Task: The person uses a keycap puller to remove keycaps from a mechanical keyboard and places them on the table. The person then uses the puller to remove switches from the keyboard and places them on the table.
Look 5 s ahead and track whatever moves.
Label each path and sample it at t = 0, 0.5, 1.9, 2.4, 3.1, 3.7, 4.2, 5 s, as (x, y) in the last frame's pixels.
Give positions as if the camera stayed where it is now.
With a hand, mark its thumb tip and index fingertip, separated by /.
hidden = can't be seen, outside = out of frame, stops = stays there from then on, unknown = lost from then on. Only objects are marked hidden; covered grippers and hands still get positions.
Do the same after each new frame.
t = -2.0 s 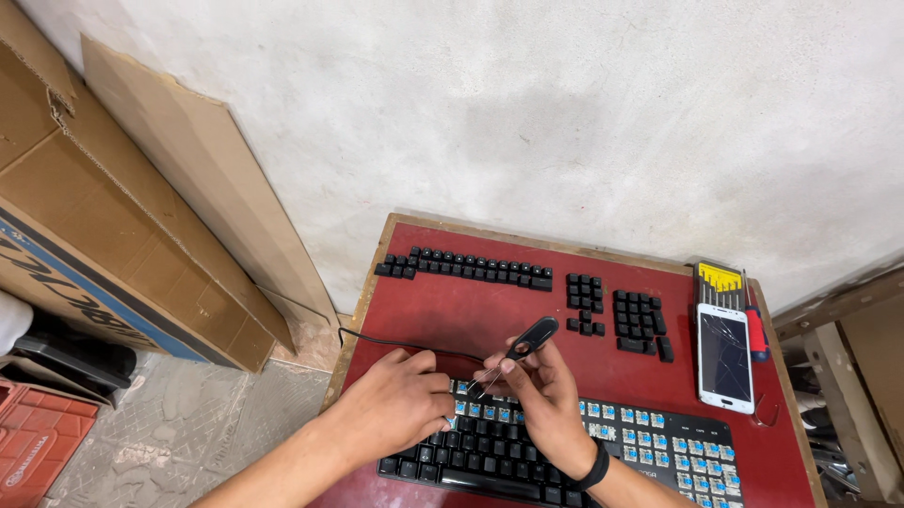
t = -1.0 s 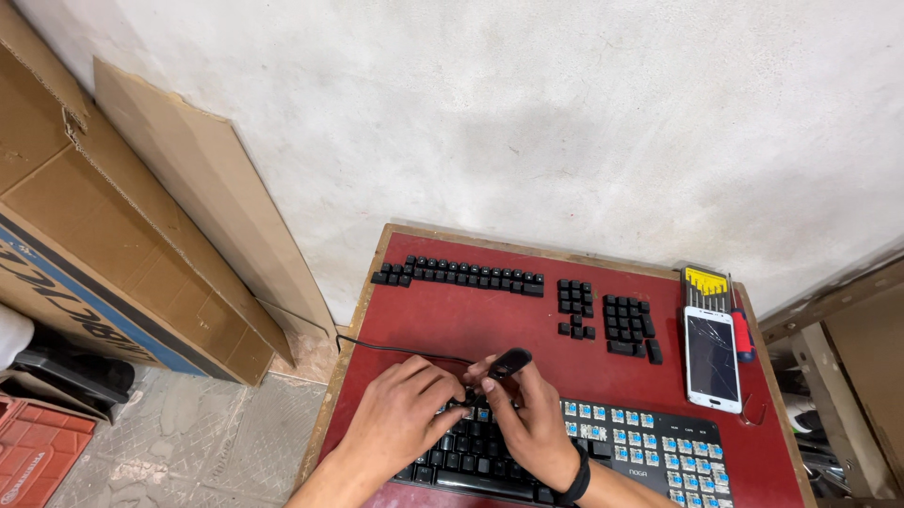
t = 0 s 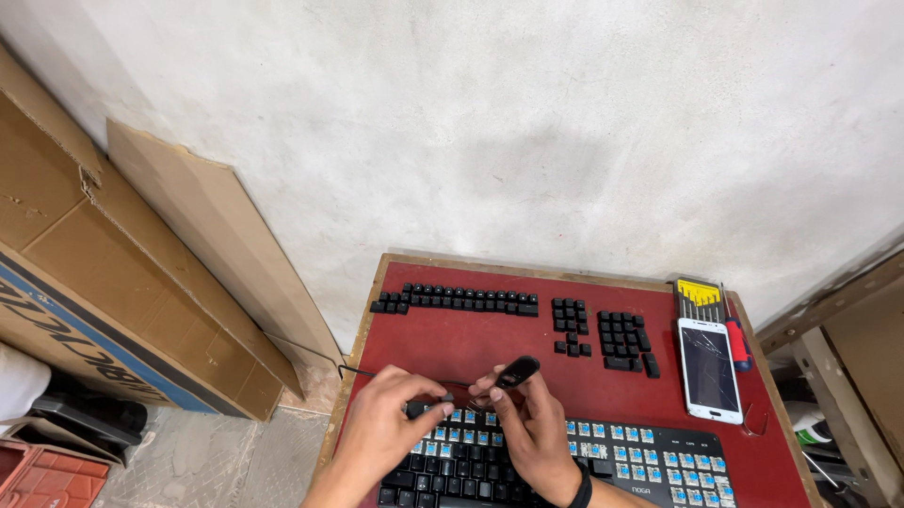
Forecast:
black wire keycap puller: (508, 380) (507, 382) (511, 360) (500, 396) (471, 446) (512, 388) (518, 381) (527, 374)
black keycap: (445, 399) (415, 338) (411, 312) stops
blue and white keyboard switch: hidden hidden hidden hidden hidden (466, 430) (467, 430) (444, 432)
left hand: (451, 410)/(444, 395) (413, 339)/(410, 344) (462, 409)/(462, 404) (464, 418)/(463, 412) (463, 418)/(464, 416) (456, 418)/(458, 408) (476, 435)/(473, 413) (457, 434)/(464, 418)
right hand: (495, 390)/(491, 373) (494, 394)/(485, 374) (499, 377)/(492, 355) (488, 418)/(483, 399) (471, 447)/(458, 444) (503, 403)/(497, 389) (503, 399)/(503, 380) (514, 386)/(515, 377)

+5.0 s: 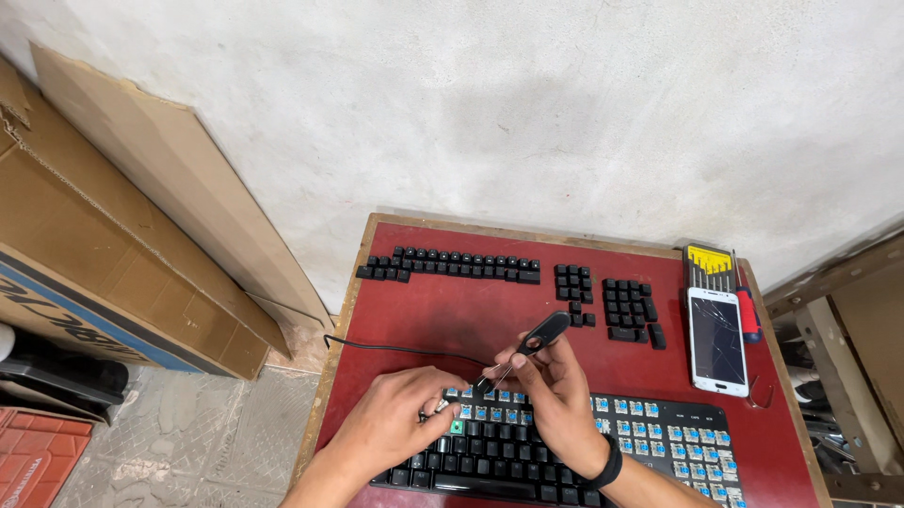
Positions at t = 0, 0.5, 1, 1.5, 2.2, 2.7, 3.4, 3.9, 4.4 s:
black wire keycap puller: (531, 346) (531, 344) (529, 344) (527, 346) (526, 346) (505, 368) (512, 367) (521, 355) (514, 354)
black keycap: (483, 385) (484, 387) (485, 389) (483, 391) (482, 388) (475, 399) (476, 399) (428, 336) (416, 295)
blue and white keyboard switch: (441, 406) (454, 423) (457, 435) (457, 432) (457, 428) (464, 429) stops
left hand: (455, 409)/(462, 392) (472, 442)/(465, 427) (456, 436)/(462, 435) (460, 432)/(460, 430) (452, 428)/(450, 418) (474, 414)/(459, 399) (483, 415)/(474, 391) (432, 347)/(422, 335) (413, 295)/(412, 295)
right hand: (517, 358)/(517, 348) (517, 359)/(516, 347) (514, 360)/(515, 349) (511, 362)/(511, 348) (511, 362)/(512, 346) (494, 384)/(488, 365) (500, 382)/(495, 364) (507, 374)/(498, 357) (499, 373)/(490, 356)

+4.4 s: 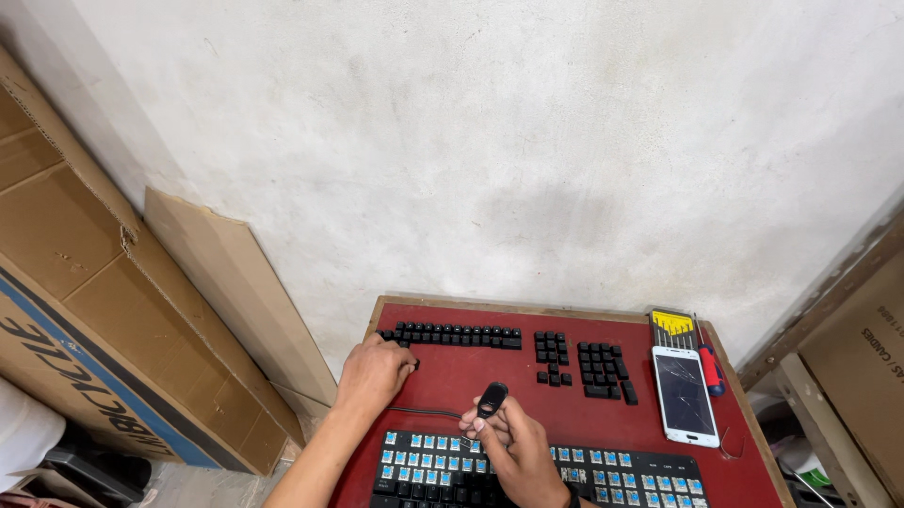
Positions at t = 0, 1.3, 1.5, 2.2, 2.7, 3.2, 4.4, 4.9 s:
black wire keycap puller: (489, 405) (496, 392) (483, 407) (460, 469) (473, 444) (489, 419) (493, 406) (490, 406)
black keycap: hidden hidden hidden hidden hidden (463, 449) (447, 438) (420, 381)
left hand: (411, 365)/(411, 365) (454, 443)/(455, 439) (455, 445)/(453, 442) (457, 452)/(458, 449) (455, 452)/(459, 452) (466, 469)/(458, 450) (454, 449)/(447, 434) (420, 388)/(414, 384)
right hand: (476, 421)/(469, 407) (487, 407)/(481, 383) (476, 428)/(469, 408) (455, 476)/(448, 470) (467, 450)/(463, 453) (480, 432)/(476, 416) (484, 420)/(480, 404) (482, 424)/(474, 410)

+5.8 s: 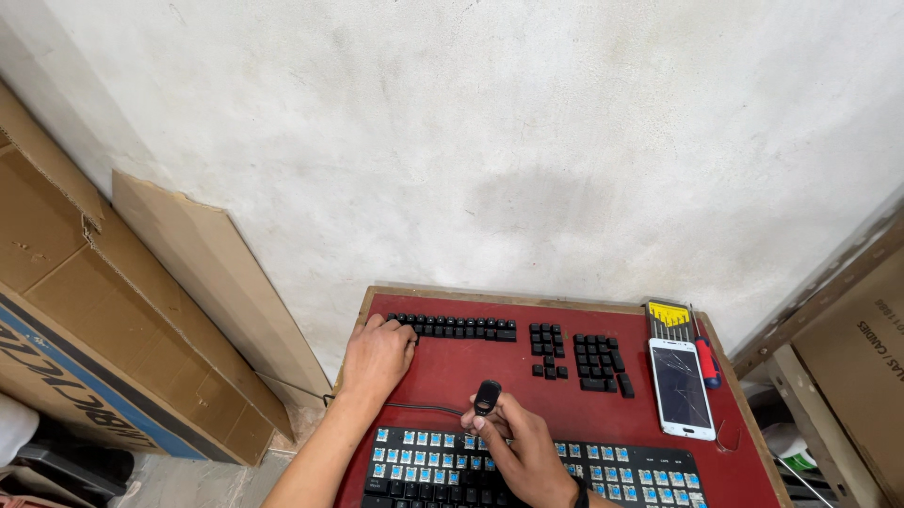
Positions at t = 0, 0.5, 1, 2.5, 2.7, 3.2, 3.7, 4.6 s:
black wire keycap puller: (484, 402) (496, 387) (484, 404) (473, 469) (487, 445) (503, 420) stops
left hand: (409, 342)/(410, 338) (455, 424)/(457, 418) (465, 444)/(461, 433) (466, 436)/(461, 439) (465, 438)/(461, 438) (478, 468)/(469, 444) (484, 473)/(466, 449) (488, 465)/(475, 447)
right hand: (478, 419)/(468, 402) (485, 407)/(479, 387) (475, 427)/(467, 404) (470, 470)/(461, 467) (480, 452)/(473, 448) (494, 434)/(490, 420) stops

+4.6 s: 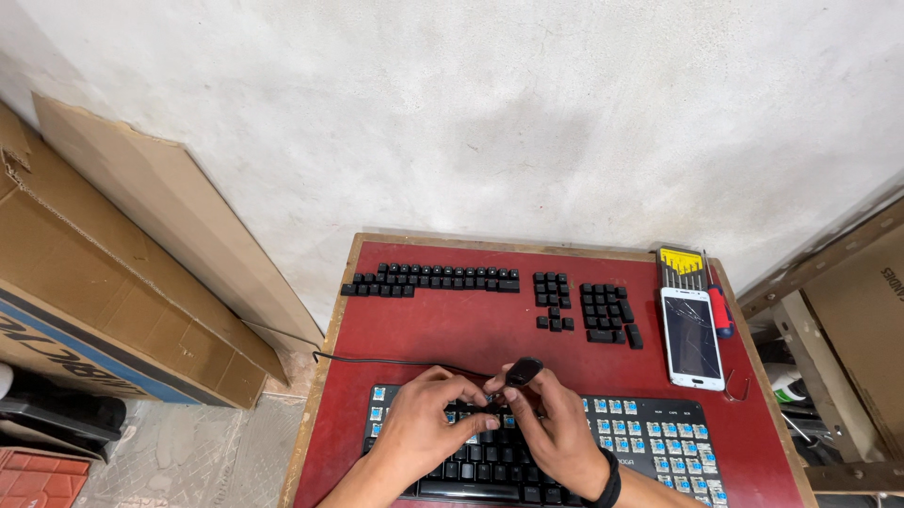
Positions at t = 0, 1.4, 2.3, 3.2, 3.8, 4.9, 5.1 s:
black wire keycap puller: (517, 377) (513, 374) (526, 350) (498, 431) (500, 436) (524, 383) (526, 380)
black keycap: (490, 401) (423, 297) stops
left hand: (498, 423)/(484, 404) (417, 296)/(416, 295) (483, 399)/(484, 393) (485, 404)/(487, 398) (484, 401)/(485, 399) (505, 434)/(489, 417) (505, 430)/(491, 408)
right hand: (510, 392)/(503, 373) (505, 390)/(490, 375) (516, 374)/(511, 351) (495, 435)/(486, 432) (501, 432)/(488, 433) (515, 399)/(507, 379) (519, 395)/(512, 379)

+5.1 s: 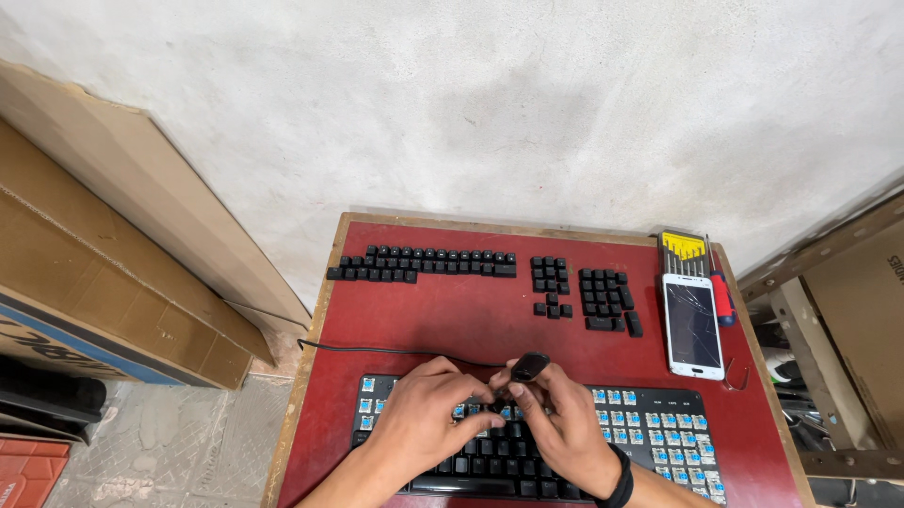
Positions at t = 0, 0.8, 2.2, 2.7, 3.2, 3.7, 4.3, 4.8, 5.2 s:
black wire keycap puller: (524, 371) (525, 361) (533, 349) (530, 346) (517, 400) (515, 430) (552, 375) (562, 383) (565, 387)
black keycap: (496, 404) (423, 320) (423, 278) stops
left hand: (501, 422)/(486, 399) (422, 325)/(416, 321) (480, 363)/(476, 362) (493, 389)/(491, 382) (497, 394)/(495, 387) (496, 387)/(493, 388) (508, 426)/(505, 398) (508, 415)/(512, 401) (504, 414)/(512, 402)
right hand: (516, 387)/(508, 369) (519, 380)/(508, 363) (522, 374)/(516, 353) (522, 373)/(512, 347) (511, 419)/(501, 404) (517, 431)/(500, 428) (542, 393)/(537, 374) (541, 397)/(545, 389) (545, 398)/(546, 387)

